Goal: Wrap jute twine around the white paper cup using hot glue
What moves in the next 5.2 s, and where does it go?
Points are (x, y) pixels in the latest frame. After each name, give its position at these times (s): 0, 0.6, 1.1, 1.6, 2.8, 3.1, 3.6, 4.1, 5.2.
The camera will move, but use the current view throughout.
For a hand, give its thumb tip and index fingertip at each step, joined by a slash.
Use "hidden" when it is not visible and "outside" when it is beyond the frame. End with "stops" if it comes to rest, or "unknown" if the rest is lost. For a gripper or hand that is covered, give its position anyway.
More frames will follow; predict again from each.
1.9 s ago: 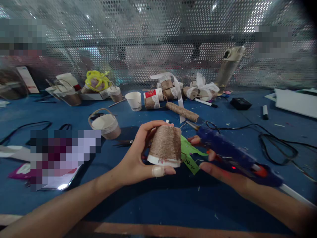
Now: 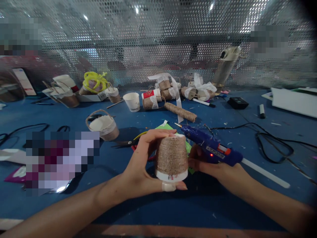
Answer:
twine-wrapped white paper cup: (172, 157) (168, 145) (167, 151) (165, 148) (159, 142) (156, 142) (154, 138) (152, 137) (157, 145)
blue hot glue gun: (211, 145) (218, 143) (224, 146) (227, 149) (222, 149) (224, 153) (224, 158) (222, 159) (226, 168)
left hand: (183, 194)/(170, 137) (173, 169)/(168, 125) (176, 177)/(171, 131) (174, 170)/(170, 132) (168, 166)/(163, 126) (166, 168)/(158, 123) (163, 164)/(153, 119) (162, 165)/(151, 118) (166, 173)/(159, 127)
right hand: (187, 164)/(195, 162) (194, 153)/(201, 159) (198, 152)/(205, 159) (201, 158)/(210, 163) (201, 159)/(200, 162) (198, 165)/(205, 161) (197, 169)/(210, 167) (197, 178)/(204, 172) (204, 172)/(219, 175)

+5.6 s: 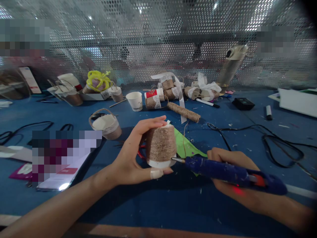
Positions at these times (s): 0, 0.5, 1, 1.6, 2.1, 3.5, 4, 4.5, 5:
twine-wrapped white paper cup: (161, 146) (159, 146) (158, 148) (161, 150) (155, 135) (164, 144) (166, 148) (166, 151) (166, 149)
blue hot glue gun: (233, 174) (234, 171) (229, 168) (223, 145) (237, 116) (224, 145) (217, 139) (206, 142) (211, 145)
spool of jute twine: (184, 112) (184, 112) (184, 112) (183, 113) (180, 109) (205, 115) stops
left hand: (169, 175)/(165, 128) (168, 180)/(161, 126) (165, 186)/(158, 127) (167, 188)/(162, 125) (147, 155)/(148, 112) (166, 170)/(164, 135) (169, 175)/(167, 141) (169, 178)/(164, 144) (169, 177)/(159, 130)
right hand: (209, 176)/(225, 177) (209, 175)/(226, 177) (209, 173)/(223, 176) (196, 155)/(199, 141) (197, 123)/(203, 125) (190, 158)/(197, 154) (189, 151)/(193, 153) (184, 155)/(189, 156) (186, 155)/(188, 144)

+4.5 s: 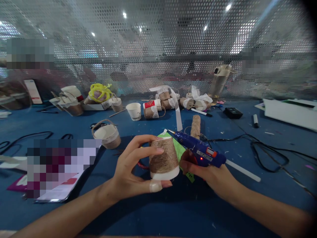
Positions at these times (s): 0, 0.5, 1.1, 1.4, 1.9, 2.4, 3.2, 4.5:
twine-wrapped white paper cup: (164, 158) (163, 156) (163, 151) (162, 151) (160, 154) (160, 158) stops
blue hot glue gun: (199, 149) (203, 152) (207, 158) (210, 158) (224, 174) (227, 181) (227, 191) (227, 193)
left hand: (167, 184)/(162, 151) (166, 183)/(158, 139) (166, 171)/(163, 133) (165, 174)/(161, 133) (163, 183)/(158, 134) (163, 186)/(158, 135) (167, 184)/(164, 139) (165, 185)/(163, 137)
right hand: (180, 162)/(185, 163) (182, 161)/(183, 151) (184, 160)/(184, 156) (187, 162)/(188, 157) (203, 177)/(213, 182) (208, 183)/(221, 184) (207, 188)/(220, 187) (207, 187)/(221, 187)

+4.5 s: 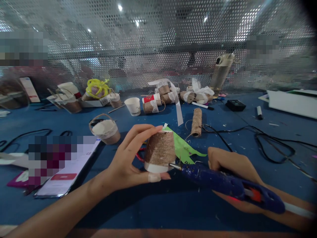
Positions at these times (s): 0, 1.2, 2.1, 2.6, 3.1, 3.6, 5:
twine-wrapped white paper cup: (160, 151) (157, 151) (155, 149) (155, 145) (153, 138) (157, 142) (161, 146)
blue hot glue gun: (230, 185) (228, 183) (228, 176) (236, 150) (208, 144) (223, 143) (222, 145)
left hand: (166, 178)/(162, 128) (164, 184)/(156, 128) (161, 185)/(153, 128) (162, 177)/(151, 125) (162, 159)/(147, 122) (166, 158)/(154, 125) (165, 167)/(153, 130)
right hand: (210, 179)/(224, 178) (208, 182)/(225, 179) (209, 176)/(224, 176) (206, 152)/(209, 152) (189, 152)/(180, 151) (198, 153)/(199, 160) (194, 153)/(194, 157)

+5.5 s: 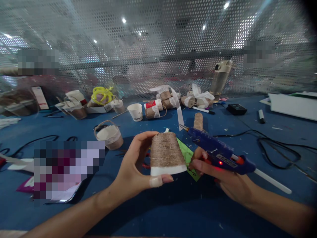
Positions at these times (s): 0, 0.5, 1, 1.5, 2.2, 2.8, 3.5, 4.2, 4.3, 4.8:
twine-wrapped white paper cup: (167, 153) (168, 155) (170, 151) (170, 152) (168, 156) (167, 160) (166, 153) (160, 142) (160, 141) (159, 145)
blue hot glue gun: (221, 152) (215, 152) (216, 151) (215, 153) (218, 156) (215, 160) (214, 157) (256, 175) (256, 185) (236, 174)
spool of jute twine: (198, 123) (198, 123) (198, 123) (198, 123) (198, 123) (198, 123) (198, 123) (196, 128) (199, 130) (200, 132)
left hand: (172, 180)/(157, 136) (173, 184)/(158, 137) (171, 172)/(164, 133) (171, 171)/(167, 135) (173, 165)/(168, 137) (174, 171)/(171, 141) (168, 183)/(160, 134) (165, 164)/(153, 127) (166, 160)/(155, 128) (166, 172)/(157, 129)
right hand: (193, 162)/(194, 166) (189, 163)/(192, 166) (194, 154)/(190, 146) (194, 159)/(189, 148) (195, 159)/(198, 166) (190, 165)/(196, 166) (192, 162)/(191, 156) (216, 161)/(211, 165) (219, 173)/(216, 174) (209, 172)/(215, 174)

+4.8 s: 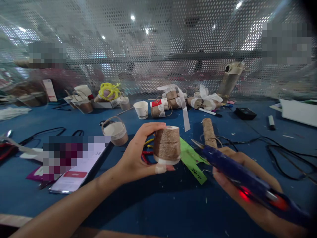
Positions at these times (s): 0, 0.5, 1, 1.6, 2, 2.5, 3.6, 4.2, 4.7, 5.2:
twine-wrapped white paper cup: (167, 145) (163, 139) (167, 146) (168, 151) (168, 150) (166, 153) (166, 155) (166, 154) (170, 152) (173, 150)
blue hot glue gun: (248, 181) (240, 173) (246, 184) (244, 198) (246, 197) (247, 199) (245, 200) (234, 188) (247, 170) hidden
left hand: (172, 172)/(166, 128) (170, 160)/(159, 123) (173, 173)/(164, 127) (177, 181)/(171, 135) (174, 182)/(167, 132) (173, 188)/(165, 130) (170, 198)/(164, 131) (166, 193)/(165, 130) (177, 189)/(170, 131) (181, 181)/(170, 131)
right hand: (217, 177)/(224, 179) (215, 168)/(225, 170) (216, 180)/(228, 187) (220, 199)/(233, 195) (220, 192)/(234, 192) (220, 198)/(235, 197) (223, 200)/(238, 200) (216, 194)/(231, 195) (211, 177)/(208, 157) unknown

